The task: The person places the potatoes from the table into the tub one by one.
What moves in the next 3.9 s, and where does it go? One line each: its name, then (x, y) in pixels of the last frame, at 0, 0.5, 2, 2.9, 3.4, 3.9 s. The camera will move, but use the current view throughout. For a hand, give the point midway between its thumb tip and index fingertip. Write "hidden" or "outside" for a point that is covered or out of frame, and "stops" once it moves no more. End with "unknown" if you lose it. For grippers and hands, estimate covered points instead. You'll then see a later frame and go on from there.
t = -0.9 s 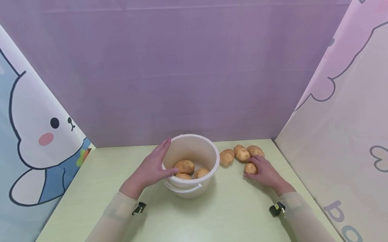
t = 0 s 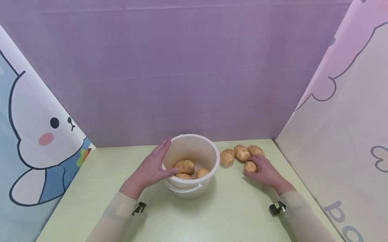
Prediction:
yellow-brown potato: (251, 167) (250, 166) (233, 144) (208, 144) (199, 147) (195, 148)
right hand: (244, 167) (243, 166) (224, 148) (200, 148) (191, 151) (187, 152)

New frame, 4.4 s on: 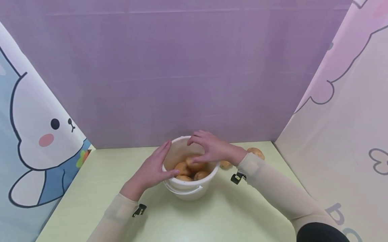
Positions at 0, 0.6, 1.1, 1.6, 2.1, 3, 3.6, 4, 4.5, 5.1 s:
yellow-brown potato: (256, 153) (256, 153) (256, 153) (256, 153) (256, 153) (254, 152) (254, 152) (254, 152) (255, 148) (245, 142)
right hand: (188, 154) (194, 152) (215, 142) (241, 141) (247, 143) (248, 147) (248, 148) (248, 149) (248, 145) (238, 139)

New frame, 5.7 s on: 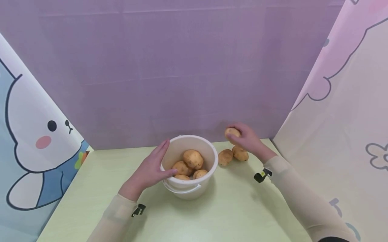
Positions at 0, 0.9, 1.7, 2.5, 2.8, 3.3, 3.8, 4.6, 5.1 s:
yellow-brown potato: (233, 134) (213, 134) (195, 143) (184, 149) (183, 151) (177, 169) stops
right hand: (226, 132) (204, 135) (185, 144) (176, 150) (174, 151) (176, 151) (191, 142) (224, 136) (231, 139)

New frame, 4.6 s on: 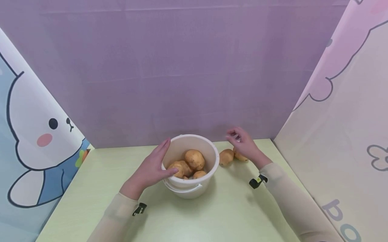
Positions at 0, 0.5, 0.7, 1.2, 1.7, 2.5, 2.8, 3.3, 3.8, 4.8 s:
yellow-brown potato: (241, 156) (241, 156) (241, 156) (241, 156) (240, 151) (240, 151) (240, 151) (241, 148) (241, 145) (235, 141)
right hand: (225, 136) (232, 139) (235, 141) (237, 144) (235, 148) (235, 148) (235, 148) (237, 146) (236, 143) (228, 137)

